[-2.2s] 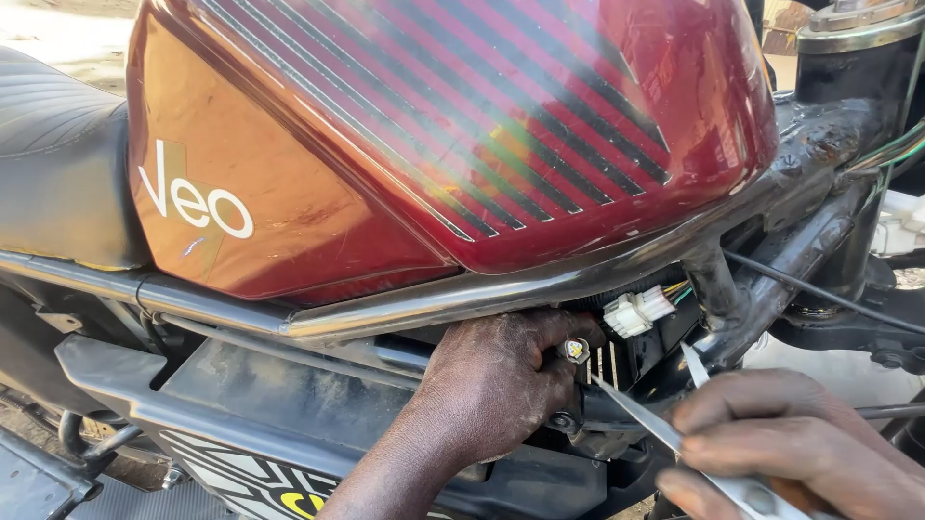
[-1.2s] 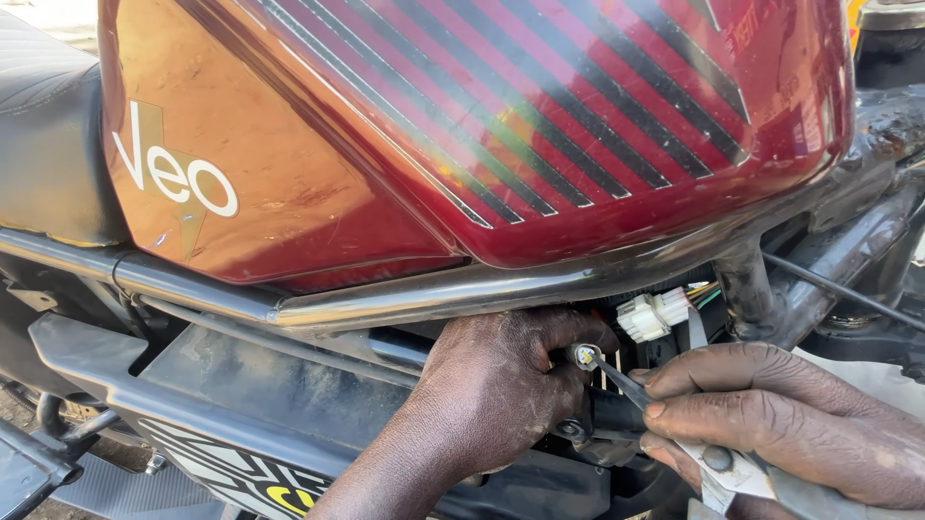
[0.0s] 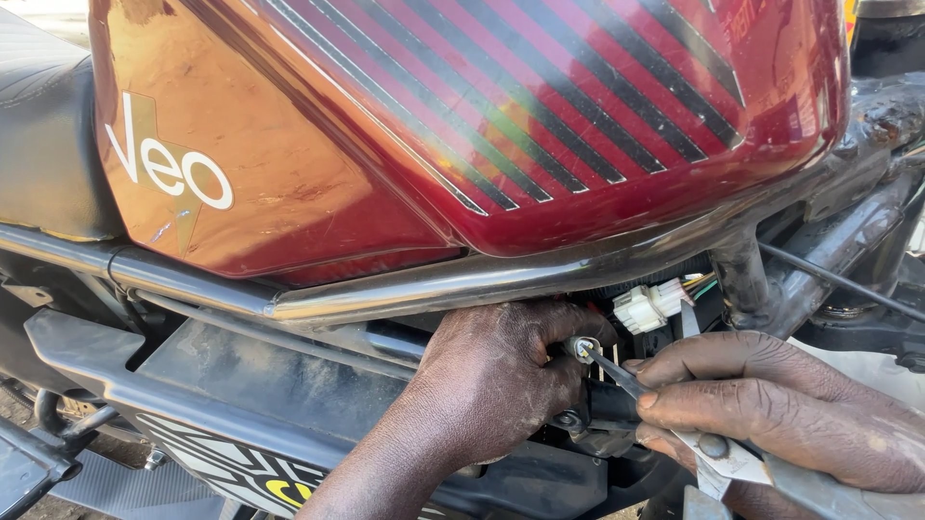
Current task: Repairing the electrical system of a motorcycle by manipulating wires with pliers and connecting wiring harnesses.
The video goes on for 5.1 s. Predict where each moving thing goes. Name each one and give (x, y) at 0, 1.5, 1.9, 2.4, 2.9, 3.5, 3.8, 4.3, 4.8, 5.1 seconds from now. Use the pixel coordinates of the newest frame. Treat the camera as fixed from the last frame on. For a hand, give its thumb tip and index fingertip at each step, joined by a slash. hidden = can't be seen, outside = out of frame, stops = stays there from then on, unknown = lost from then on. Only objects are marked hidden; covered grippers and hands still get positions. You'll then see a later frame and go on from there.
right hand: (727, 484)/(637, 409) (714, 507)/(645, 400) (674, 460)/(632, 400) (736, 477)/(634, 405) (703, 479)/(632, 394) (723, 469)/(647, 397) (677, 468)/(631, 397) (676, 454)/(621, 398) (666, 431)/(645, 387) (667, 445)/(627, 380)

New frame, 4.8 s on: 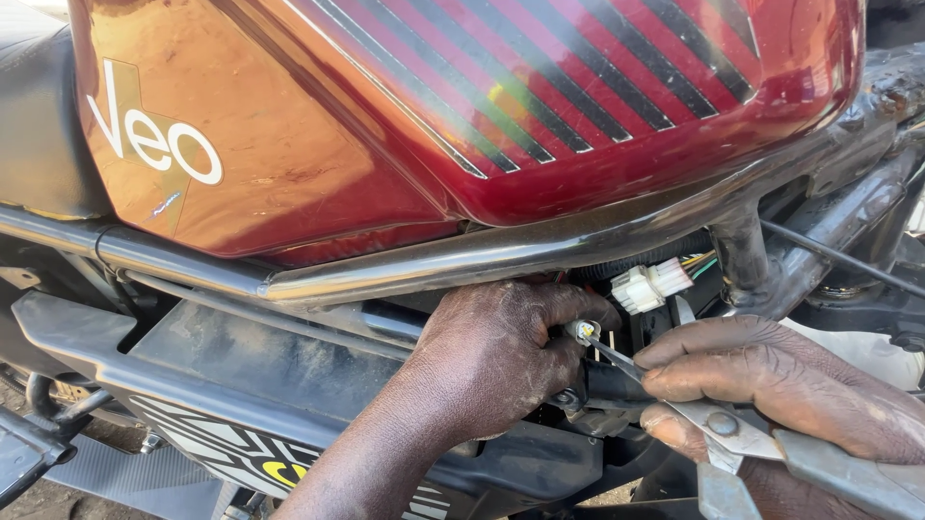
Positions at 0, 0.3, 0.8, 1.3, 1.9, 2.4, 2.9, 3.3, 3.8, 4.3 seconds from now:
metal scissors: (723, 425) (712, 422) (729, 424) (717, 420) (716, 421) (736, 417) (720, 413) (710, 402) (724, 408) (716, 409)
right hand: (662, 411)/(641, 368) (662, 426)/(623, 361) (664, 406)/(638, 382) (695, 445)/(639, 366) (686, 436)/(624, 374) (658, 371)/(629, 369) (704, 400)/(648, 366) (698, 391)/(626, 355) (649, 403)/(619, 369) (650, 405)/(613, 349)

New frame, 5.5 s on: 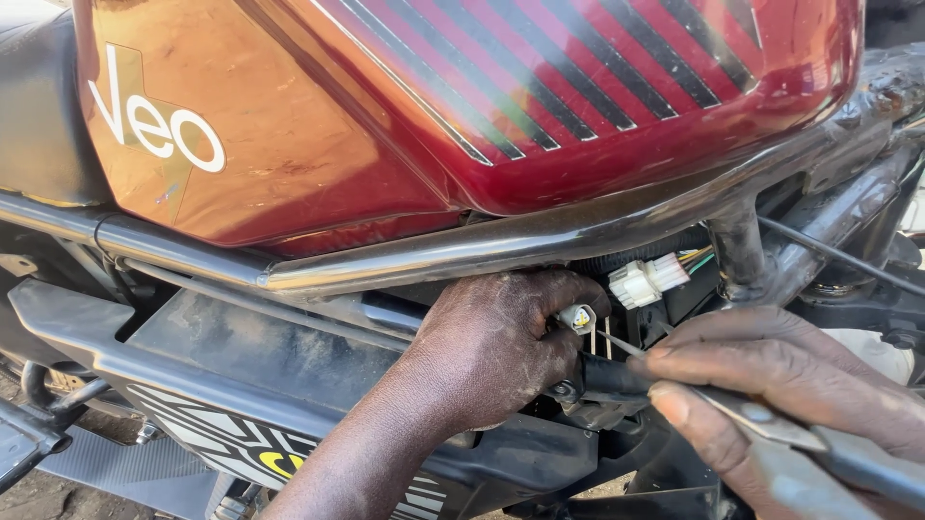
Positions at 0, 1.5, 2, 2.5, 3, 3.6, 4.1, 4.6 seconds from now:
metal scissors: (756, 413) hidden hidden (743, 396) (720, 398) (736, 395) (721, 392) (749, 385)

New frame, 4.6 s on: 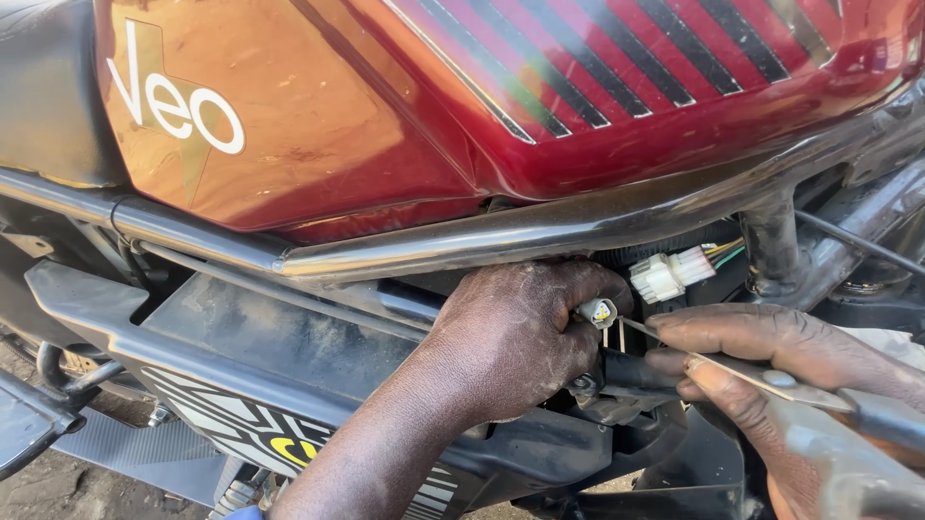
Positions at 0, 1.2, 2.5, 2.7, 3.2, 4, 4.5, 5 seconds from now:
metal scissors: (779, 381) (756, 386) (812, 420) (839, 419) (815, 422) (801, 416) (758, 401) (788, 391)
small grey-white wire connector with yellow center: (600, 312) (601, 312) (602, 310) (594, 319) (624, 312) hidden hidden hidden
left hand: (587, 331)/(628, 307) (591, 336)/(631, 310) (537, 342)/(602, 286) (568, 322)/(573, 306) (631, 342)/(584, 332) (628, 303)/(581, 321) (623, 314)/(575, 325) (639, 305)/(575, 330)
right hand: (698, 349)/(664, 328) (632, 330)/(680, 349) (720, 390)/(686, 338) (735, 391)/(686, 335) (734, 418)/(679, 359) (709, 383)/(663, 341) (675, 377)/(635, 328) (702, 365)/(660, 328)

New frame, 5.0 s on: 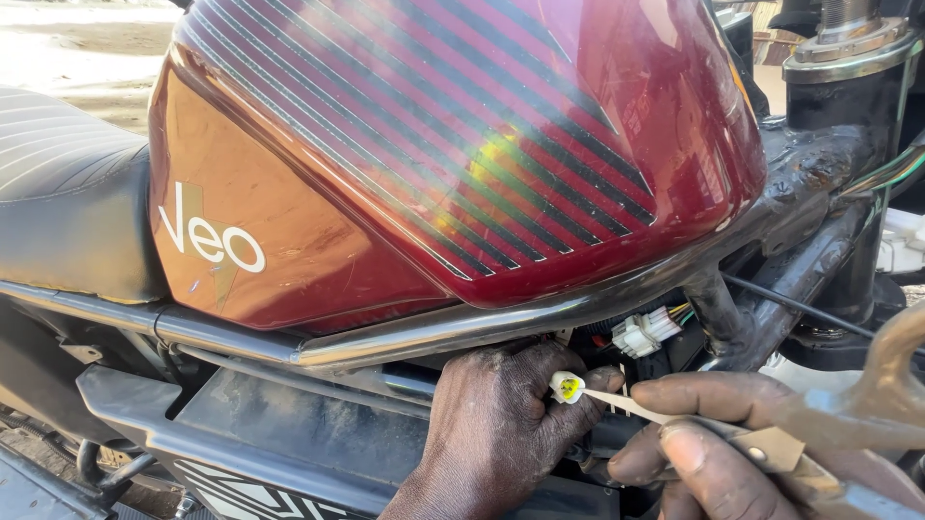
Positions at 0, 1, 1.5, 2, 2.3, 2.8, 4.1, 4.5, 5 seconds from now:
metal scissors: (759, 451) (731, 443) (720, 451) (724, 453) (731, 445) (746, 438) (751, 436) (748, 432) (743, 436)
left hand: (614, 376)/(564, 401) (598, 385)/(571, 394) (599, 383)/(563, 391) (596, 387)/(570, 389) (588, 394)/(576, 382) (603, 387)/(568, 391) (593, 388)/(561, 388) (596, 385)/(564, 384) (601, 379)/(558, 391)
right hand: (679, 430)/(640, 395) (667, 432)/(622, 386) (653, 437)/(612, 381) (656, 434)/(611, 388) (685, 428)/(636, 390) (681, 417)/(639, 386) (681, 423)/(641, 385) (671, 424)/(630, 384) (674, 418)/(636, 382)

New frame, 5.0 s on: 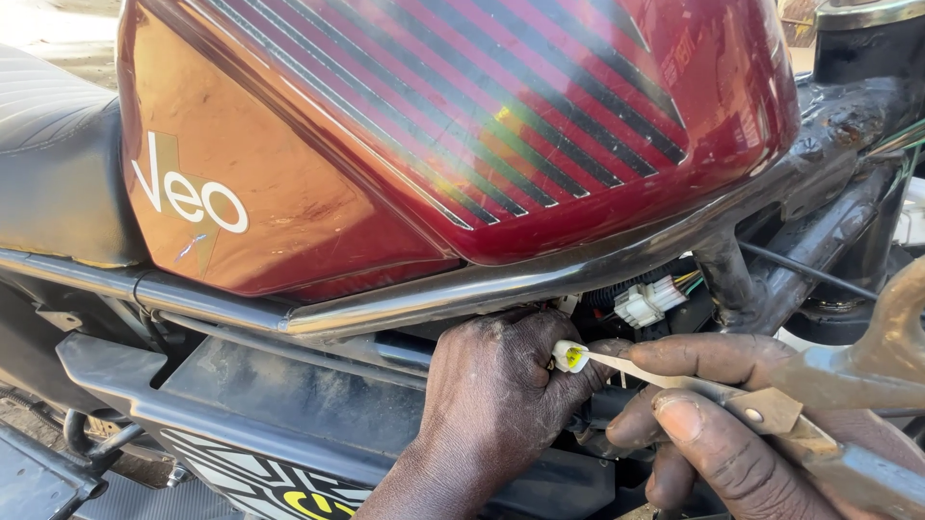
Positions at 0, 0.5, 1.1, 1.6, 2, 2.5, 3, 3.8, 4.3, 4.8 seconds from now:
metal scissors: (756, 413) (749, 415) (712, 430) (766, 426) (745, 431) (756, 427) (744, 432) (768, 443) (860, 427) (861, 419)
small white wire connector with yellow insert: (571, 357) (570, 357) (586, 348) (585, 351) (584, 355) (583, 351) (583, 350) (589, 354) (587, 347) (580, 343)
left hand: (608, 354)/(562, 367) (595, 360)/(562, 374) (606, 359)/(560, 362) (624, 364)/(609, 308) (623, 369)/(609, 312) (618, 367)/(612, 303) (618, 365)/(604, 312) (615, 365)/(606, 315) (585, 353)/(595, 321) (563, 354)/(572, 323)
right hand: (685, 395)/(644, 358) (679, 400)/(636, 361) (635, 403)/(619, 361) (690, 433)/(644, 362) (667, 407)/(631, 360) (694, 437)/(650, 365) (669, 409)/(632, 362) (684, 418)/(654, 374) (744, 405)/(703, 368) (749, 398)/(718, 348)

